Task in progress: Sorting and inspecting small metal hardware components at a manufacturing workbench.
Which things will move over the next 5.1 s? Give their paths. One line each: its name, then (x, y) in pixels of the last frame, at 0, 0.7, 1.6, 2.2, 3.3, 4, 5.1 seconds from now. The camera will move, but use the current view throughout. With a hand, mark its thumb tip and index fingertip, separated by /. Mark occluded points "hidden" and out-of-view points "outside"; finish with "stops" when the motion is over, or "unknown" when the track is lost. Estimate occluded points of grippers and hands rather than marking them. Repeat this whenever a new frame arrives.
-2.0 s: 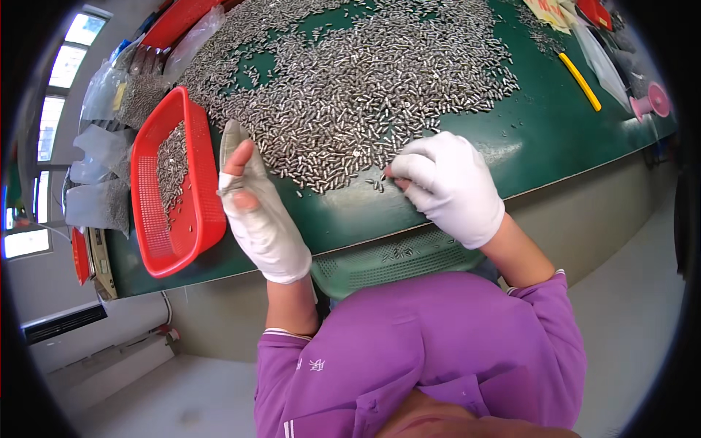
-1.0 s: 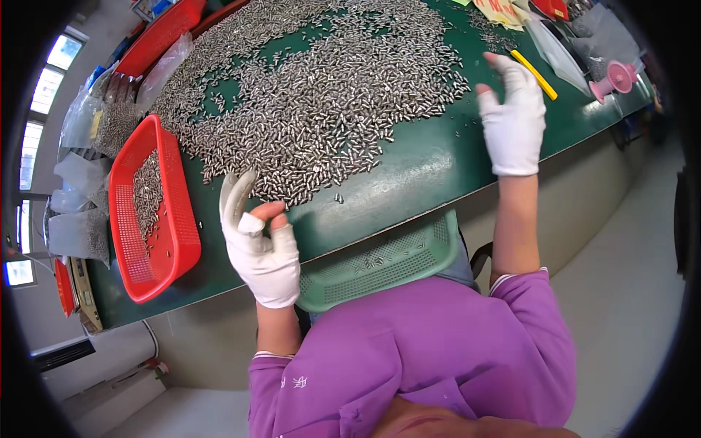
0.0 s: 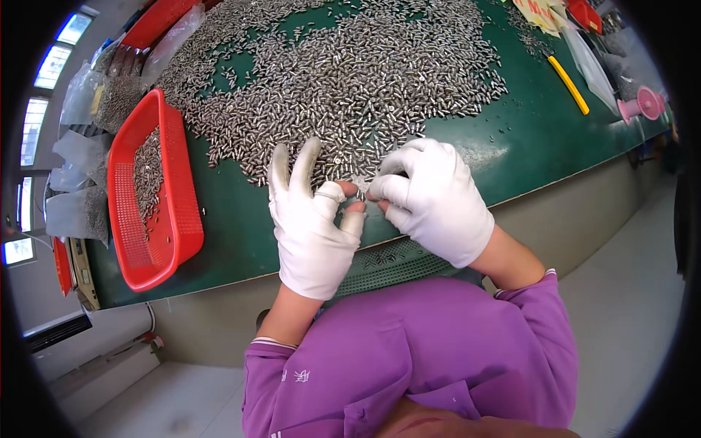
small metal pins: (361, 195) (364, 199) (356, 201) (356, 206) (359, 212) hidden hidden
left hand: (353, 204)/(345, 190) (349, 204)/(344, 193) (345, 203)/(336, 196) (344, 209)/(338, 199) (349, 214)/(342, 208) (353, 235)/(350, 223) (357, 194)/(361, 185)
right hand: (383, 196)/(382, 192) (376, 207)/(380, 195) (365, 207)/(374, 196) (365, 209)/(369, 199) (368, 215)/(373, 206) (394, 249)/(389, 237) (400, 171)/(398, 163)

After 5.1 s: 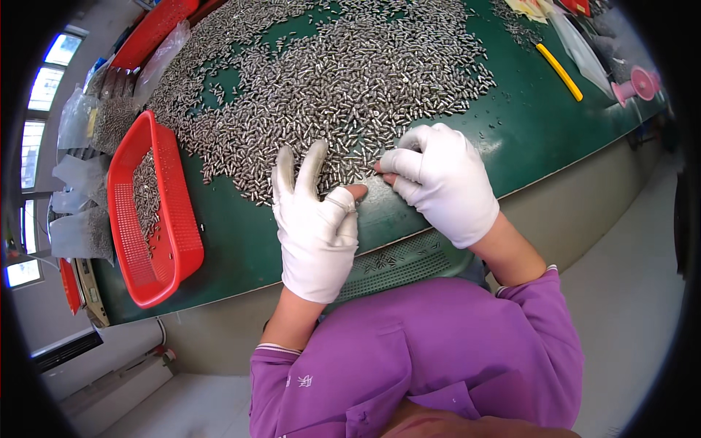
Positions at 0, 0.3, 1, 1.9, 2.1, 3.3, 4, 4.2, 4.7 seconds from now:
small metal pins: hidden (371, 190) (355, 203) (356, 214) (356, 215) (353, 215) (358, 211) (361, 216) (358, 220)
left hand: (349, 201)/(352, 192) (348, 202)/(353, 194) (340, 205)/(333, 201) (340, 216)/(333, 207) (339, 217)/(335, 208) unknown
right hand: (390, 175)/(388, 167) (380, 190)/(385, 181) (366, 209)/(372, 197) (362, 219)/(365, 207) (365, 220)/(365, 207) (364, 210)/(362, 199) (371, 212)/(377, 207) (375, 217)/(379, 211) (369, 223)/(374, 215)

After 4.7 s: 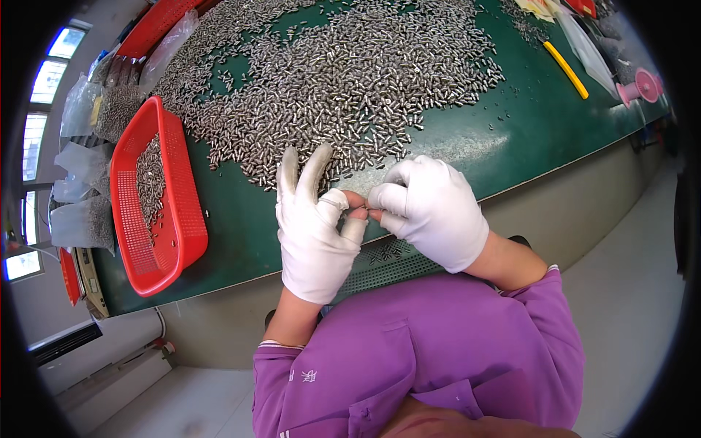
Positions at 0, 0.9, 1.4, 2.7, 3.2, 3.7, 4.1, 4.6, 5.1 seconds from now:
small metal pins: hidden hidden hidden (361, 193) (355, 198) (352, 207) (355, 211) hidden hidden
left hand: (352, 208)/(349, 200) (358, 209)/(352, 201) (363, 227)/(352, 217) (347, 194)/(344, 186) (336, 198)/(330, 191) (343, 208)/(333, 203) (341, 213)/(338, 207) (348, 196)/(341, 184) (357, 199)/(353, 189)
right hand: (378, 211)/(383, 204) (383, 205)/(390, 201) (407, 210)/(403, 203) (373, 194)/(376, 184) (366, 201)/(373, 192) (363, 206)/(367, 197) (367, 212)/(371, 203) (413, 160)/(410, 151) (388, 188)/(396, 177)

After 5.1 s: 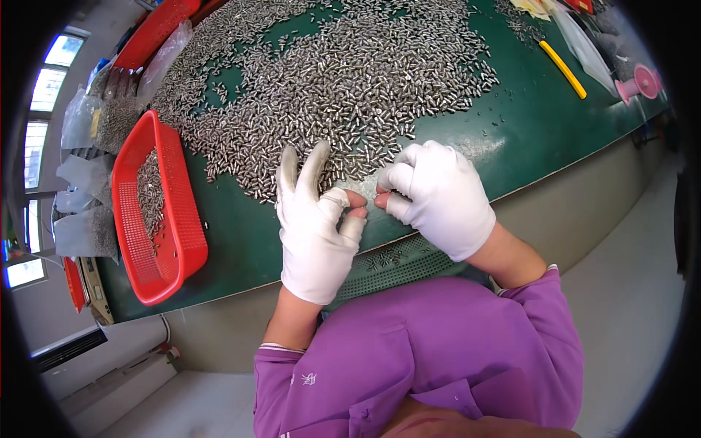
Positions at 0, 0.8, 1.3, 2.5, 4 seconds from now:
left hand: (352, 209)/(346, 199) (344, 217)/(338, 209) (343, 217)/(336, 210) (340, 224)/(340, 219) (349, 219)/(348, 208)
right hand: (382, 198)/(389, 186) (371, 223)/(378, 207) (369, 225)/(373, 210) (376, 222)/(374, 211) (383, 205)/(377, 202)

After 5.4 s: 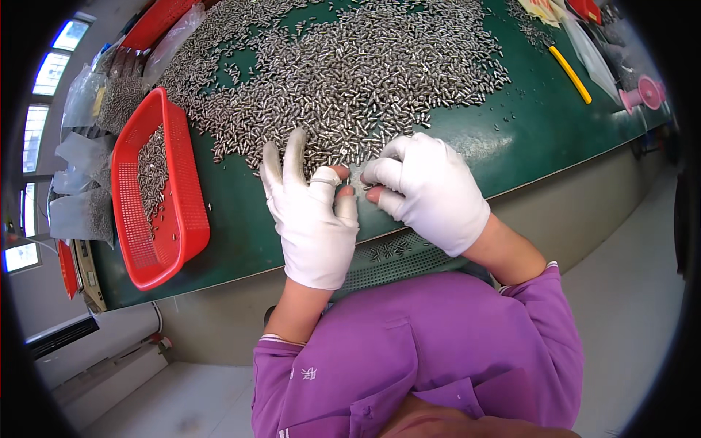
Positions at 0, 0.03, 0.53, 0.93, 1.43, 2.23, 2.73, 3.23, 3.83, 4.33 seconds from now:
small metal pins: (366, 187) (365, 187) (361, 202) (355, 205) (359, 209) hidden hidden hidden hidden hidden
small metal pins: hidden hidden hidden hidden hidden (335, 183) (367, 197) (359, 194) (358, 201) (356, 204)
left hand: (342, 189)/(337, 176) (342, 188)/(339, 176) (344, 205)/(345, 199) (340, 208)/(333, 200) (341, 213)/(335, 203) (333, 190)/(327, 179) (348, 198)/(344, 191) (347, 196)/(340, 189) (344, 203)/(337, 196) (343, 203)/(337, 198)
right hand: (375, 193)/(378, 181) (373, 194)/(378, 182) (369, 208)/(376, 194) (366, 208)/(370, 199) (371, 211)/(370, 200) (385, 168)/(387, 165) (382, 192)/(376, 188) (371, 195)/(377, 187) (368, 201)/(374, 191) (375, 201)/(380, 194)

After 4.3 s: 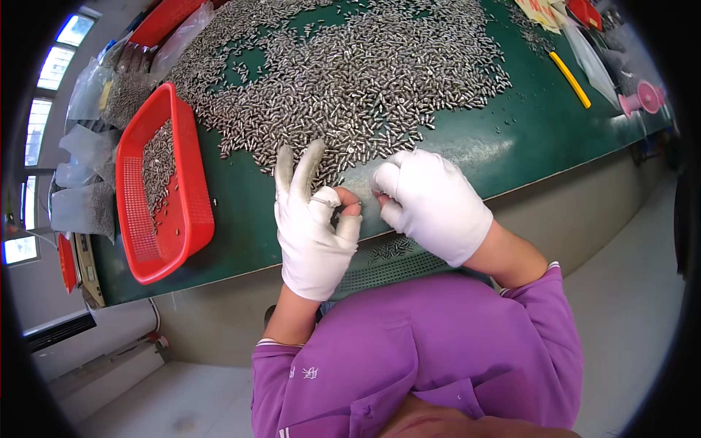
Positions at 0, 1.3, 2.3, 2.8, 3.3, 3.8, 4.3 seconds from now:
left hand: (347, 202)/(342, 196) (348, 230)/(346, 222) (345, 204)/(342, 197) (347, 213)/(340, 205) (348, 220)/(344, 212) (335, 211)/(330, 203) (338, 194)/(333, 189)
right hand: (379, 200)/(384, 193) (394, 207)/(391, 201) (375, 210)/(383, 197) (368, 214)/(370, 204) (374, 221)/(372, 206) (404, 168)/(401, 159) (389, 183)/(393, 176)

